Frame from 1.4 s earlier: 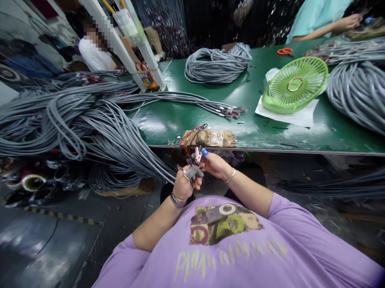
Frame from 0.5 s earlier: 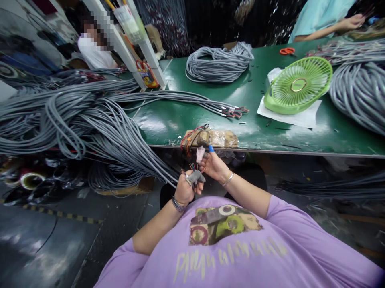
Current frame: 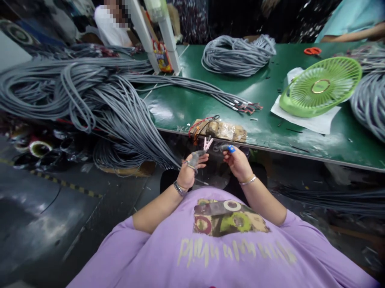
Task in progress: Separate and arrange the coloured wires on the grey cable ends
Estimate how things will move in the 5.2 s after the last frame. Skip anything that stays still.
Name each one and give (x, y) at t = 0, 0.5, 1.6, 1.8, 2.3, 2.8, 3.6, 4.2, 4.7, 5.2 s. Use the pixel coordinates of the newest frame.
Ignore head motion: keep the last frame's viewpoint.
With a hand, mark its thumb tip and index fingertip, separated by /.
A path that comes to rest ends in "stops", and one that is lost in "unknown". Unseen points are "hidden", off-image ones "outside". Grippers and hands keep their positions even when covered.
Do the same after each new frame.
grey cable ends with coloured wires: (191, 165) (202, 182) (195, 175) (194, 172) (195, 172) (192, 166) (193, 168) (196, 171) stops
left hand: (198, 156)/(203, 154) (211, 178)/(214, 170) (202, 176)/(201, 180) (199, 173)/(199, 176) (202, 174)/(201, 178) (197, 165)/(197, 170) (198, 168)/(199, 174) (201, 171)/(200, 180) (200, 169)/(200, 177) (203, 172)/(201, 180)
right hand: (229, 147)/(225, 150) (208, 183)/(207, 176) (201, 162)/(205, 165) (206, 159)/(207, 162) (198, 168)/(201, 168) (201, 170)/(204, 171) (200, 167)/(202, 167) (201, 167)/(202, 160) (202, 166)/(204, 161) (203, 165)/(203, 159)

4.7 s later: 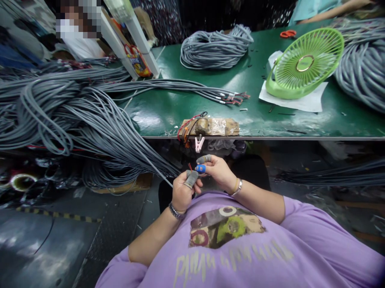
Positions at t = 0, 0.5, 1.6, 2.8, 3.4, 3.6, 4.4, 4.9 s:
grey cable ends with coloured wires: (191, 174) (192, 176) (193, 160) (193, 162) (193, 162) (193, 165) (193, 161) (193, 161)
left hand: (196, 172)/(198, 180) (200, 174)/(199, 184) (198, 159)/(199, 166) (196, 160)/(199, 166) (198, 159)/(199, 167) (196, 162)/(199, 169) (197, 158)/(199, 163) (198, 158)/(200, 163)
right hand: (197, 169)/(200, 163) (199, 168)/(197, 160) (204, 133)/(194, 144) (202, 134)/(194, 144) (206, 133)/(195, 144) (203, 135)/(194, 144) stops

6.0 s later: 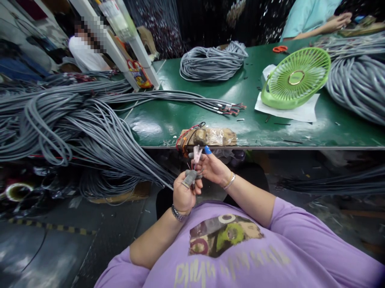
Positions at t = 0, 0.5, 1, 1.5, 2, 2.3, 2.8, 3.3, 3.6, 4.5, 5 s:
grey cable ends with coloured wires: (190, 174) (192, 179) (193, 178) (193, 181) (194, 180) (191, 178) (194, 181) (194, 181) (191, 179) (191, 170) (192, 172)
left hand: (194, 172)/(197, 177) (196, 178)/(199, 184) (199, 178)/(200, 186) (198, 180)/(199, 187) (200, 179)/(201, 187) (196, 175)/(198, 182) (201, 180)/(201, 189) (200, 181)/(201, 190) (196, 178)/(199, 185) (197, 167)/(198, 173) (196, 170)/(199, 175)
right hand: (205, 146)/(193, 156) (198, 171)/(199, 173) (199, 172)/(200, 172) (198, 176)/(202, 176) (200, 177)/(202, 176) (201, 177)/(201, 175) (208, 161)/(207, 164) (198, 177)/(200, 177) (199, 177)/(202, 176) (201, 141)/(194, 154) (206, 142)/(194, 155)

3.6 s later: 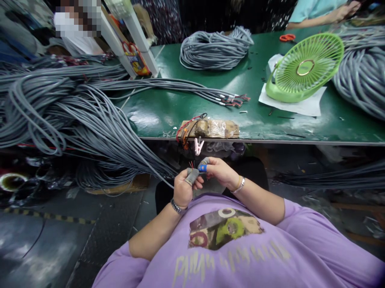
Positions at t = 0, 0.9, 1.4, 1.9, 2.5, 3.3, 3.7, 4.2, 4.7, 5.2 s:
grey cable ends with coloured wires: (192, 171) (192, 162) (193, 164) (189, 166) (196, 175) (191, 163) (190, 167) (197, 174) (192, 173) (189, 171)
left hand: (197, 170)/(199, 177) (198, 159)/(199, 165) (198, 162)/(200, 167) (194, 165)/(197, 170) (207, 174)/(205, 183) (198, 160)/(200, 165) (196, 164)/(199, 170) (206, 173)/(205, 178) (198, 170)/(202, 175) (195, 169)/(198, 173)
right hand: (200, 169)/(203, 168) (202, 133)/(195, 146) (207, 134)/(195, 147) (200, 140)/(193, 151) (196, 167)/(200, 167) (202, 134)/(195, 146) (210, 136)/(197, 150) (199, 167)/(202, 168) (198, 166)/(202, 167) (195, 165)/(199, 165)

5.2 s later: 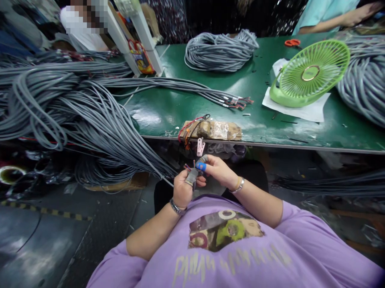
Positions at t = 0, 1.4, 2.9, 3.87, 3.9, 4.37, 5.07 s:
grey cable ends with coloured wires: (191, 172) (192, 171) (194, 163) stops
left hand: (196, 170)/(199, 174) (198, 169)/(199, 174) (201, 162)/(203, 168) stops
right hand: (197, 166)/(200, 166) (202, 165)/(206, 168) (205, 135)/(197, 148) (203, 140)/(197, 149) (203, 140)/(197, 149) (207, 136)/(194, 149) (209, 136)/(195, 147)

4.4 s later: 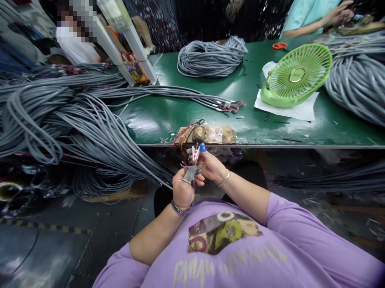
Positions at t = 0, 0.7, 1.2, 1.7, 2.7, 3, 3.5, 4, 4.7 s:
grey cable ends with coloured wires: (188, 170) (189, 171) (186, 172) (188, 170) (185, 176) (191, 178) (189, 175) (190, 175) (186, 174)
left hand: (195, 167)/(198, 172) (195, 169)/(198, 173) (192, 170)/(194, 174) (193, 169)/(195, 171) (189, 176)/(192, 177) (197, 177)/(199, 180) (195, 172)/(197, 176) (196, 174)/(199, 178) (191, 173)/(196, 177)
right hand: (201, 141)/(190, 155) (204, 141)/(191, 153) (200, 143)/(194, 153) (200, 140)/(193, 152) (200, 149)/(191, 162) (195, 170)/(198, 170) (200, 168)/(200, 170) (194, 167)/(198, 169) (203, 151)/(199, 158)

